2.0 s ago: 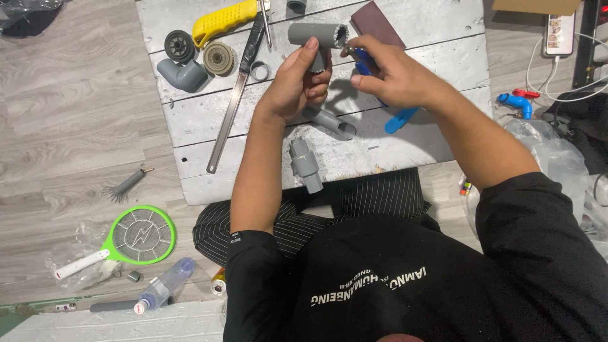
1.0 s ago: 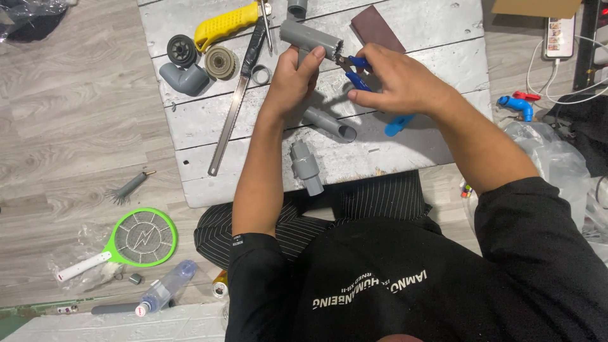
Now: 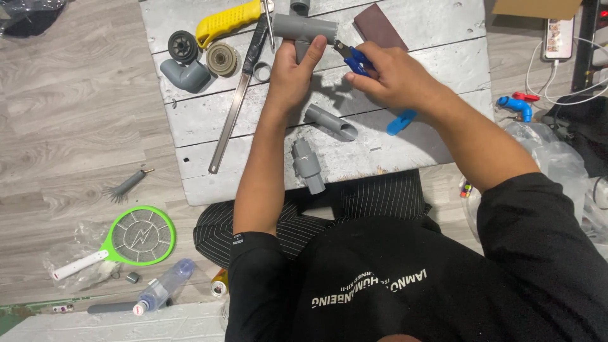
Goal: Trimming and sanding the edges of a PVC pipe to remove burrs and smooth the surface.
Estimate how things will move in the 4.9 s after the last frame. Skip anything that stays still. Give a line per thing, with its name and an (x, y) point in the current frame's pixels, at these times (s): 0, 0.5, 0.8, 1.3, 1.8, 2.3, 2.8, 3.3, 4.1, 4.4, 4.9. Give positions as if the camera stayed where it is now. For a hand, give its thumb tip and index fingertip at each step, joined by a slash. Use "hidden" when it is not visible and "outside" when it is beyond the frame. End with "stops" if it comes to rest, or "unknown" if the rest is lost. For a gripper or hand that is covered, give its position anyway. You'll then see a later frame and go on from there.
gray PVC tee fitting: (304, 30) (296, 17) (311, 28) (320, 45) (322, 50) (320, 49) (327, 48) (326, 53) stops
blue-handled flush cutters: (354, 58) (364, 40) (367, 41) (363, 48) (367, 44) (371, 37) (358, 60) (367, 51) (366, 57) stops
left hand: (319, 41)/(320, 45) (305, 34)/(306, 33) (325, 45)/(320, 38) (326, 58)/(318, 41) (326, 66)/(315, 48) (330, 66)/(320, 38) (329, 64)/(329, 30) (336, 61)/(321, 32) (341, 65)/(329, 49) stops
right hand: (349, 78)/(354, 62) (364, 55)/(364, 26) (364, 52)/(364, 29) (359, 61)/(367, 31) (360, 59)/(368, 31) (366, 49)/(374, 19) (349, 78)/(358, 36) (353, 72)/(377, 41) (361, 83)/(366, 47) (358, 84)/(368, 48) (364, 83)/(367, 45)

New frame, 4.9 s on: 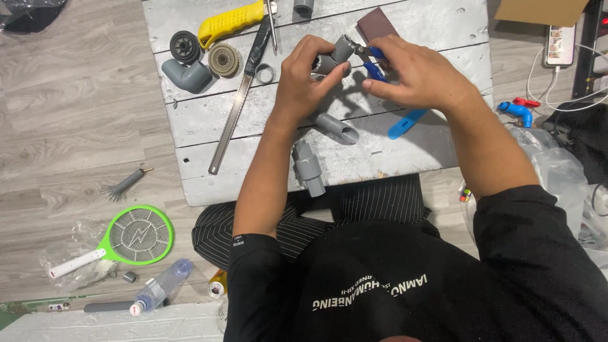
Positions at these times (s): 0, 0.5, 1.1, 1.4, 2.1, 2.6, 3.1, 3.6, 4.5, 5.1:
gray PVC tee fitting: (334, 58) (335, 58) (333, 64) (331, 62) (333, 59) (333, 54) (335, 51) (340, 55) (321, 43) (327, 48)
blue-handled flush cutters: (370, 60) (371, 63) (374, 62) (372, 62) (382, 42) (379, 44) (380, 39) (388, 29) (375, 44) (371, 49)
left hand: (345, 67)/(334, 51) (342, 65)/(336, 52) (344, 68)/(334, 59) (343, 66)/(332, 58) (345, 68)/(330, 42) (345, 64)/(332, 40) (348, 64)/(321, 23) (343, 70)/(341, 42) (321, 45)/(308, 5) (327, 48)/(315, 7)
right hand: (368, 85)/(372, 48) (368, 85)/(376, 64) (370, 79)/(373, 52) (366, 78)/(372, 55) (375, 55)/(374, 14) (372, 60)/(376, 21) (372, 58)/(373, 21) (382, 42)/(385, 7) (369, 62)/(377, 13) (362, 64)/(371, 19)

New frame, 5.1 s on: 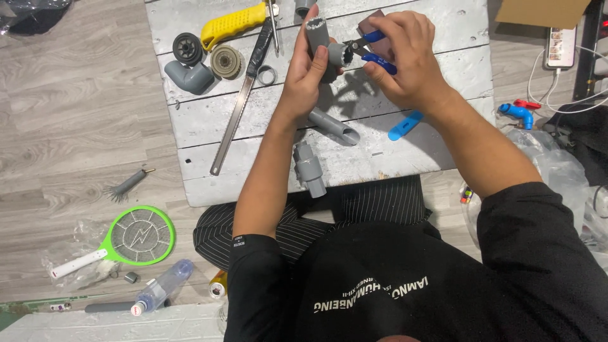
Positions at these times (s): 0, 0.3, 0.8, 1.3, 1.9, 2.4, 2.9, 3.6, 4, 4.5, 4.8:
gray PVC tee fitting: (326, 49) (328, 52) (327, 54) (326, 55) (331, 60) (341, 66) (340, 71) (338, 72) (338, 72) (335, 71) (331, 70)
blue-handled flush cutters: (370, 49) (369, 53) (370, 57) (373, 60) (389, 48) (381, 51) (381, 58) (382, 58) (381, 59) (374, 61) (372, 62)
left hand: (326, 49)/(315, 8) (328, 51)/(319, 8) (327, 51)/(326, 17) (326, 51)/(325, 18) (331, 56)/(330, 16) (343, 68)/(338, 21) (344, 70)/(330, 21) (343, 73)/(332, 17) (343, 70)/(333, 18) (338, 70)/(331, 19) (334, 68)/(330, 17)
right hand: (361, 65)/(370, 20) (361, 68)/(365, 31) (363, 72)/(365, 48) (363, 71)/(366, 50) (379, 54)/(380, 34) (370, 64)/(374, 36) (372, 71)/(371, 50) (375, 73)/(373, 46) (374, 73)/(376, 51) (369, 68)/(373, 53) (364, 69)/(371, 55)

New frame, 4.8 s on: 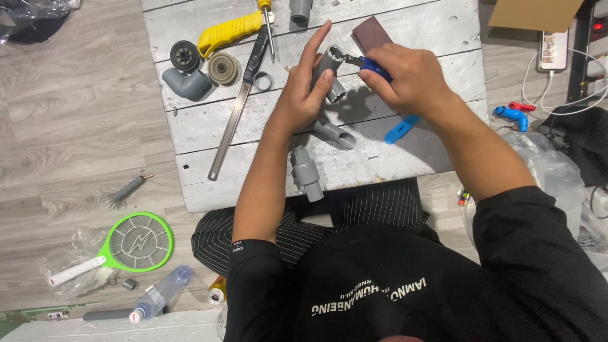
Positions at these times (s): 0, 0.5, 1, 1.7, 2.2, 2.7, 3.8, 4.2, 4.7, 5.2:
gray PVC tee fitting: (328, 73) (330, 71) (332, 73) (331, 73) (331, 71) (333, 72) (333, 76) (335, 77) (341, 80) (337, 82)
left hand: (331, 71)/(326, 22) (331, 71)/(329, 24) (334, 75)/(331, 27) (337, 73)/(333, 24) (335, 72)/(329, 20) (337, 73)/(333, 25) (341, 77)/(336, 30) (339, 74)/(335, 29) (340, 73)/(344, 33) (332, 61)/(354, 34)
right hand: (361, 72)/(368, 59) (364, 70)/(367, 54) (362, 81)/(362, 52) (362, 79)/(365, 53) (363, 74)/(367, 43) (364, 74)/(366, 46) (365, 75)/(370, 58) stops

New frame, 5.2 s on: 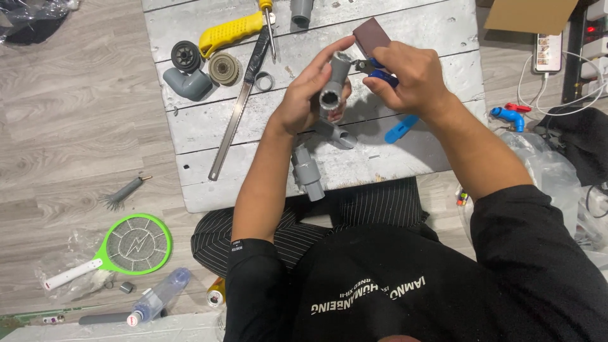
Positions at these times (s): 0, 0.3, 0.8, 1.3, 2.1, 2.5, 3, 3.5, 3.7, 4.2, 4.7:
gray PVC tee fitting: (335, 84) (321, 70) (313, 51) (322, 50) (326, 58) (329, 57) (328, 55) (328, 60) stops
blue-handled flush cutters: (377, 69) (381, 66) (373, 56) (377, 54) (366, 53) (369, 58) (369, 58) (371, 62) (371, 65) stops
left hand: (331, 63)/(353, 36) (313, 53)/(334, 31) (313, 51)/(308, 31) (337, 65)/(318, 38) (342, 68)/(320, 53) (341, 68)/(326, 58) (338, 65)/(324, 52) (339, 65)/(328, 56) stops
right hand: (362, 76)/(371, 60) (367, 73)/(376, 59) (363, 66)/(371, 44) (366, 64)/(371, 41) (361, 70)/(361, 41) (366, 76)/(361, 55) (363, 74)/(365, 56) (365, 77)/(368, 68) (367, 82)/(367, 61) (370, 79)/(365, 69) (369, 79)/(370, 78)

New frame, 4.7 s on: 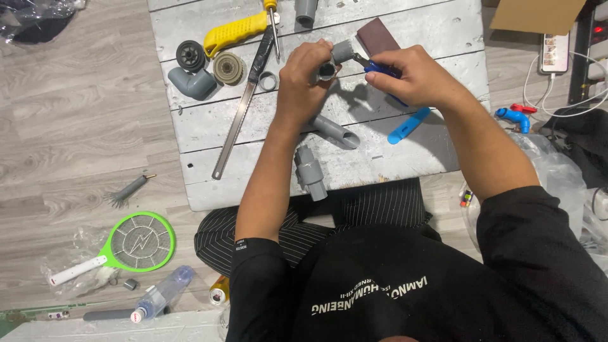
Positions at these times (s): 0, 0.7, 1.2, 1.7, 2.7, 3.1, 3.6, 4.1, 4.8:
gray PVC tee fitting: (332, 62) (338, 60) (325, 58) (322, 53) (324, 57) (333, 63) (335, 65) (332, 65) (328, 59)
blue-handled flush cutters: (376, 68) (372, 63) (371, 67) (375, 58) (370, 60) (371, 61) (372, 62) (373, 62) (379, 56)
left hand: (339, 69)/(333, 59) (332, 78)/(337, 49) (337, 68)/(331, 37) (327, 55)/(315, 27) (320, 49)/(320, 33) (328, 59)/(332, 48) (330, 59)/(334, 55) (329, 59)/(332, 55) (327, 56)/(322, 34)
right hand: (371, 80)/(372, 79) (368, 71)/(375, 66) (366, 75)/(371, 61) (370, 69)/(374, 53) (360, 77)/(377, 45) (363, 76)/(378, 45) (362, 76)/(377, 46) stops

